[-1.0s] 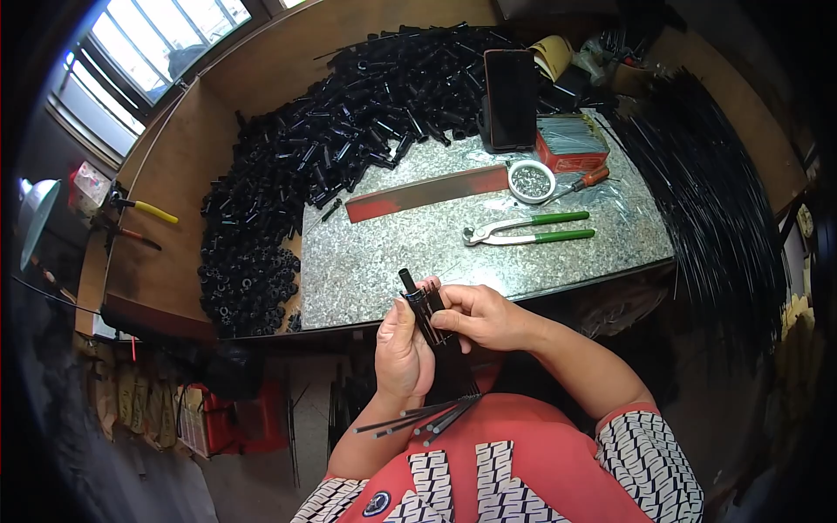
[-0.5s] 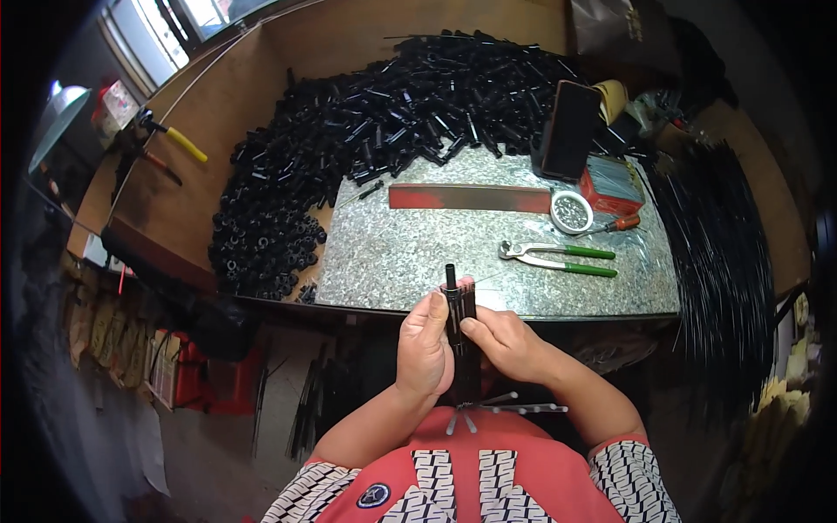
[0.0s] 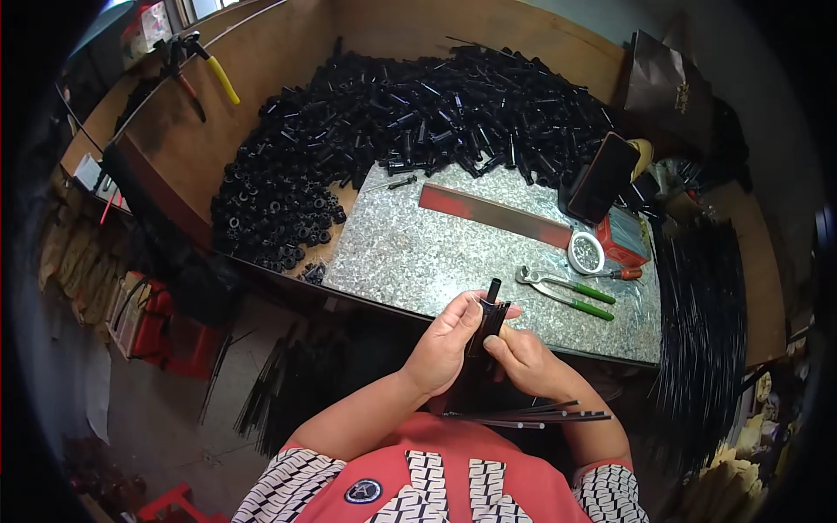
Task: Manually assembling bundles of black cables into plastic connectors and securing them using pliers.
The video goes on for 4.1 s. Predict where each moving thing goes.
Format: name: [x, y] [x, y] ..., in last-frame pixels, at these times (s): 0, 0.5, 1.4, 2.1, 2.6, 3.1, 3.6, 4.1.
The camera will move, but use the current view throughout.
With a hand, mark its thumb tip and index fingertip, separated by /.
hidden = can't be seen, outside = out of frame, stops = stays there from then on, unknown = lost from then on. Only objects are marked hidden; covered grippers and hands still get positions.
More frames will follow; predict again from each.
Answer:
black tubular plastic connector: hidden hidden [508, 236] [500, 274] [496, 275] [490, 275] [482, 274] [469, 274]
left hand: [473, 298]/[498, 297] [470, 299]/[498, 291] [479, 302]/[508, 295] [482, 309]/[510, 320] [475, 306]/[506, 311] [467, 304]/[498, 303] [465, 302]/[496, 306] [453, 301]/[482, 293]
right hand: [488, 340]/[489, 350] [540, 227]/[540, 222] [518, 221]/[505, 201] [496, 274]/[510, 251] [488, 277]/[503, 251] [482, 321]/[486, 300] [478, 323]/[482, 305] [469, 319]/[476, 330]

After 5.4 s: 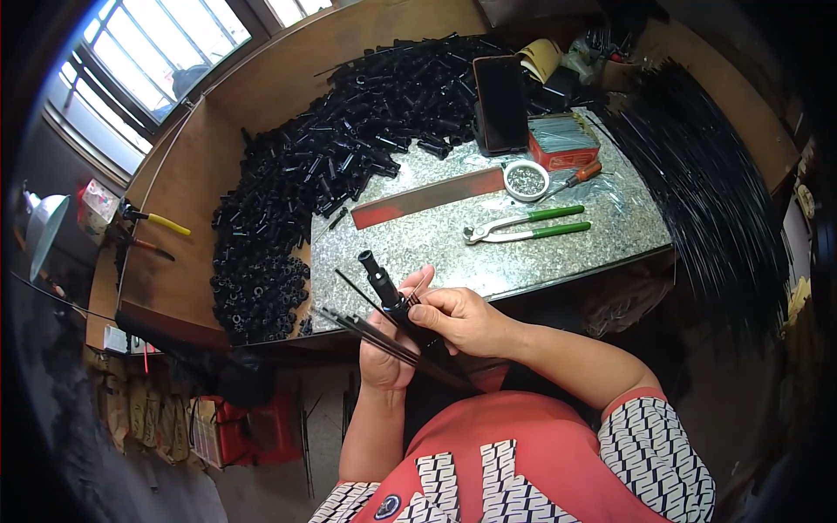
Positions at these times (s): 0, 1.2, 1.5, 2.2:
bundle of thin black rods on a hub: [425, 343] [401, 341] [375, 336] [369, 348]
black tubular plastic connector: [379, 278] [359, 279] [342, 280] [331, 305]
left hand: [384, 308]/[410, 276] [351, 308]/[370, 279] [351, 326]/[346, 296] [357, 330]/[341, 313]
right hand: [412, 309]/[411, 328] [395, 324]/[411, 320] [378, 324]/[393, 318] [374, 342]/[387, 329]

